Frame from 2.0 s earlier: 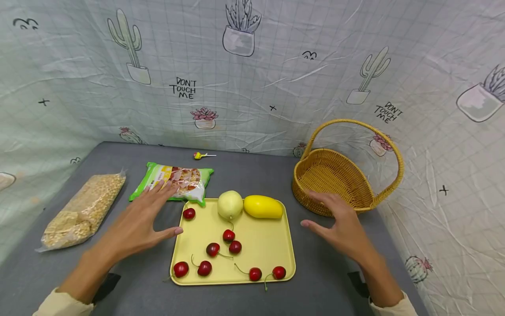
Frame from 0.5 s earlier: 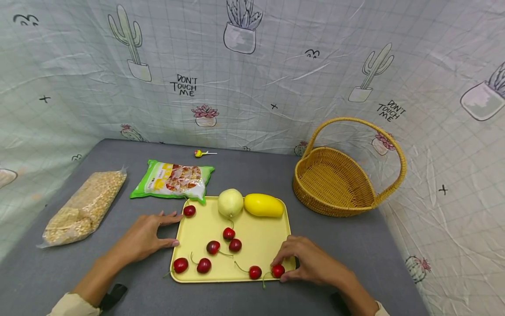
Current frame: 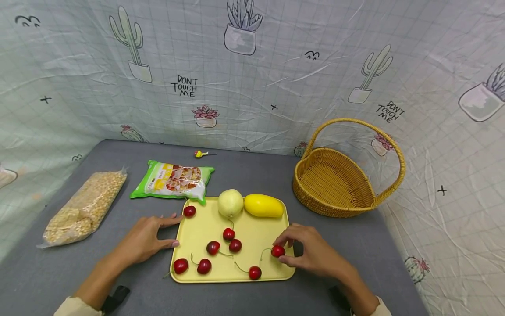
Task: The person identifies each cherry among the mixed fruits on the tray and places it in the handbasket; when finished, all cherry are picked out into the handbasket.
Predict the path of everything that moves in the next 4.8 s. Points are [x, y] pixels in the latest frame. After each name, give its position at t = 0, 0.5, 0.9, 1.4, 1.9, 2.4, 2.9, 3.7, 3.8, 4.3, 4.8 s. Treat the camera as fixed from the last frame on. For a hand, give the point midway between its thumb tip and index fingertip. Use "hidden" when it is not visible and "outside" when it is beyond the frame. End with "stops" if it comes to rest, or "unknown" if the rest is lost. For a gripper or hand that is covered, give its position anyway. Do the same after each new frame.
red cherry: [278, 251] [282, 229] [287, 213] [296, 190] [309, 173] [313, 166] [312, 169] [309, 175] [308, 177] stops
right hand: [275, 255] [279, 232] [285, 217] [295, 193] [310, 174] [313, 165] [312, 167] [309, 175] [308, 176] [308, 177] [308, 168]

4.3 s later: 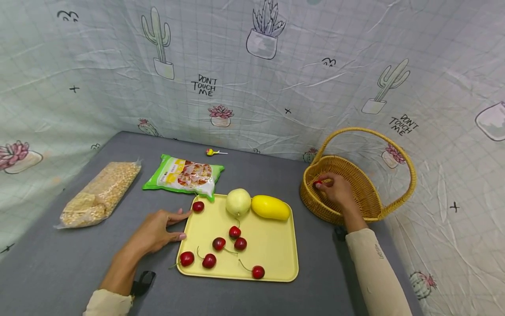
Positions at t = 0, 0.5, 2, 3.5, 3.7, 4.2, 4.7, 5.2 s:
red cherry: [258, 272] [258, 272] [256, 266] [270, 232] [281, 218] [305, 193] [319, 181] [326, 175]
right hand: [317, 183] [318, 173] [253, 273] [267, 236] [279, 222] [304, 197] [318, 183] [324, 177]

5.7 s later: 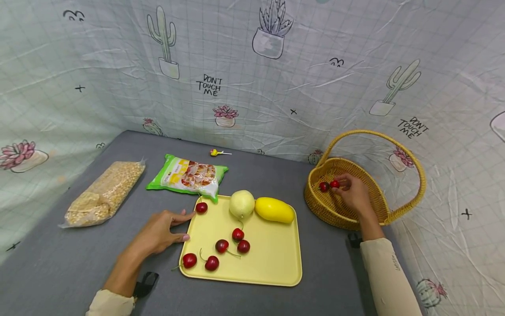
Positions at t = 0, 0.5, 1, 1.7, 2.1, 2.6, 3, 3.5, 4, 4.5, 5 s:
dark red cherry: [244, 247] [244, 247] [244, 247] [244, 247] [244, 247] [244, 247] [244, 247] [246, 250] [251, 248] [266, 231] [281, 214]
right hand: [333, 185] [332, 189] [329, 180] [284, 207] [262, 229] [247, 248] [241, 252] [244, 255] [249, 252] [262, 234] [277, 217]

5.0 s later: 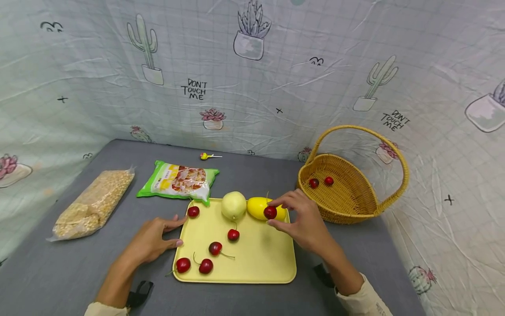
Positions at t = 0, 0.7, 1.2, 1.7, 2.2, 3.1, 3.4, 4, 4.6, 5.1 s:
dark red cherry: [270, 212] [299, 189] [312, 180] [322, 176] [326, 177] [324, 187] stops
right hand: [266, 215] [297, 192] [310, 182] [320, 177] [324, 178] [322, 190] [320, 186] [319, 173] [287, 190] [257, 220]

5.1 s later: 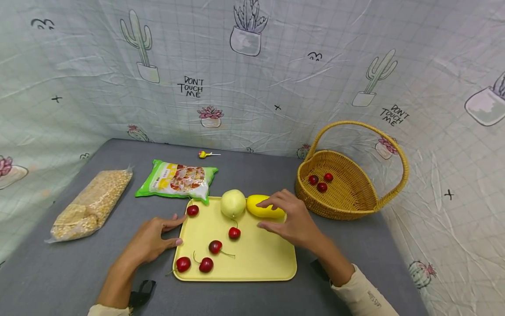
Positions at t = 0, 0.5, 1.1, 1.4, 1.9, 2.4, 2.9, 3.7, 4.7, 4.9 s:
red cherry: [234, 233] [234, 233] [235, 233] [237, 238] [243, 243] [249, 227] [260, 211] [289, 184] [323, 172] [326, 172]
right hand: [257, 218] [238, 234] [232, 240] [234, 245] [238, 246] [245, 232] [258, 215] [287, 188] [321, 174] [325, 173]

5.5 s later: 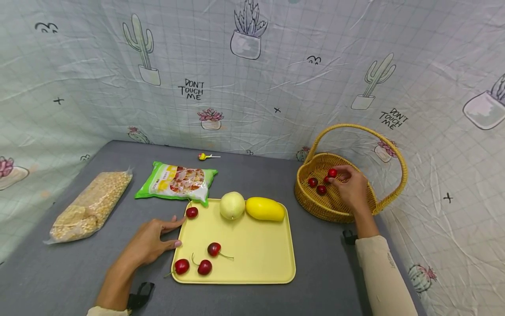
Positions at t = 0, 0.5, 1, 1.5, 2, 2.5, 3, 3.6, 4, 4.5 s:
red cherry: [332, 173] [332, 179] [332, 184] stops
right hand: [331, 174] [331, 181] [329, 187] [331, 177] [318, 171] [272, 195] [238, 229] [214, 251] [212, 255] [217, 255]

